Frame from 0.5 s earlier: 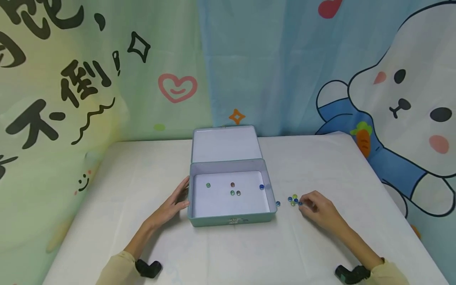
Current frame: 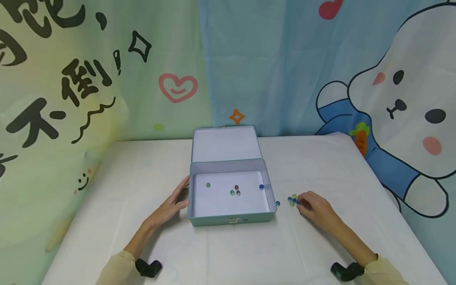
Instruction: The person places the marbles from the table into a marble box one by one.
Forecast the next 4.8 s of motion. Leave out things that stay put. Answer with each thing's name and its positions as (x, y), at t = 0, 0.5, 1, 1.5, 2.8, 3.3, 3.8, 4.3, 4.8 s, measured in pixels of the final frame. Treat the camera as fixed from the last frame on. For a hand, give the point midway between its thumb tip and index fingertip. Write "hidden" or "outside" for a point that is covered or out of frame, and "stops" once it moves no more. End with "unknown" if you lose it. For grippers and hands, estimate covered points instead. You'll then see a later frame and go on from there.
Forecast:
blue glass marble: (299, 202) (301, 202) (300, 200) (295, 199) (276, 179) (247, 162) (228, 164) (216, 182) (218, 184)
right hand: (301, 203) (303, 202) (303, 199) (300, 198) (281, 177) (254, 162) (235, 165) (224, 182) (224, 185)

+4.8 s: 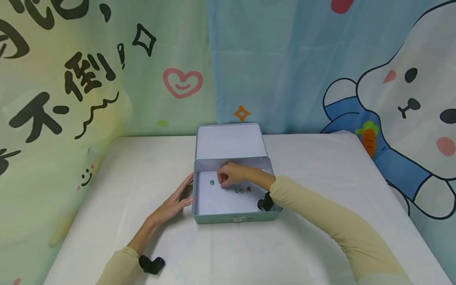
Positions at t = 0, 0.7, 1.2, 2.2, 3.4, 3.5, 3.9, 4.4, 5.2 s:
yellow-green glass marble: (297, 202) (297, 202) (297, 202) hidden (296, 202) (296, 202) (293, 190) (263, 163) (230, 177)
right hand: (228, 183) (237, 175) (293, 190) (300, 203) (300, 202) (299, 202) (297, 189) (267, 164) (236, 178)

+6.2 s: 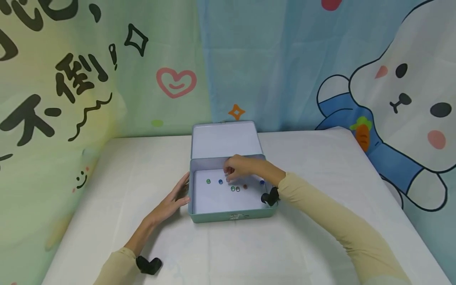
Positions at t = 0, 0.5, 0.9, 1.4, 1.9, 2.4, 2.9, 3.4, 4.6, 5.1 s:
yellow glass marble: (296, 190) (296, 190) (296, 190) (295, 190) (298, 189) (299, 188) (300, 184) (286, 170) (234, 175) (236, 178)
right hand: (232, 177) (244, 174) (290, 176) (299, 188) (300, 189) (302, 188) (303, 184) (290, 170) (241, 175) (242, 180)

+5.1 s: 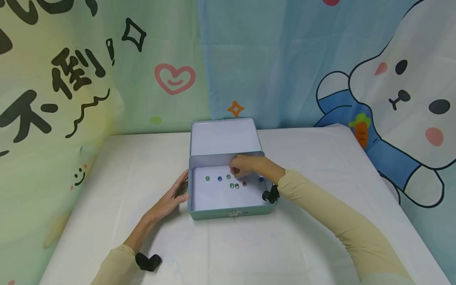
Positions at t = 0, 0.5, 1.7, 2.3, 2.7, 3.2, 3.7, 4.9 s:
yellow glass marble: (235, 175) (237, 175) (244, 185) stops
right hand: (241, 177) (242, 177) (296, 191) (299, 190) (300, 188) stops

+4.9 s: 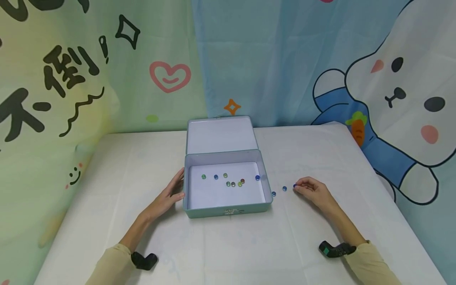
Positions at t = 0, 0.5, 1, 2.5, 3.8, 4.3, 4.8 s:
dark blue glass marble: (294, 186) (295, 182) (290, 171) (224, 170) (233, 174) stops
right hand: (299, 185) (299, 181) (294, 170) (230, 169) (237, 172) (261, 160) (287, 186)

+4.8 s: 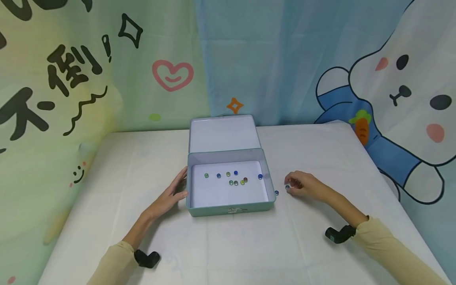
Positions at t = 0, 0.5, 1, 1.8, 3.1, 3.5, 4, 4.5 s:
light blue glass marble: (288, 187) (286, 186) (287, 185) (287, 184) (290, 180) (291, 179) (279, 164) (234, 156)
right hand: (290, 185) (289, 184) (290, 183) (291, 183) (294, 180) (294, 179) (281, 165) (241, 158)

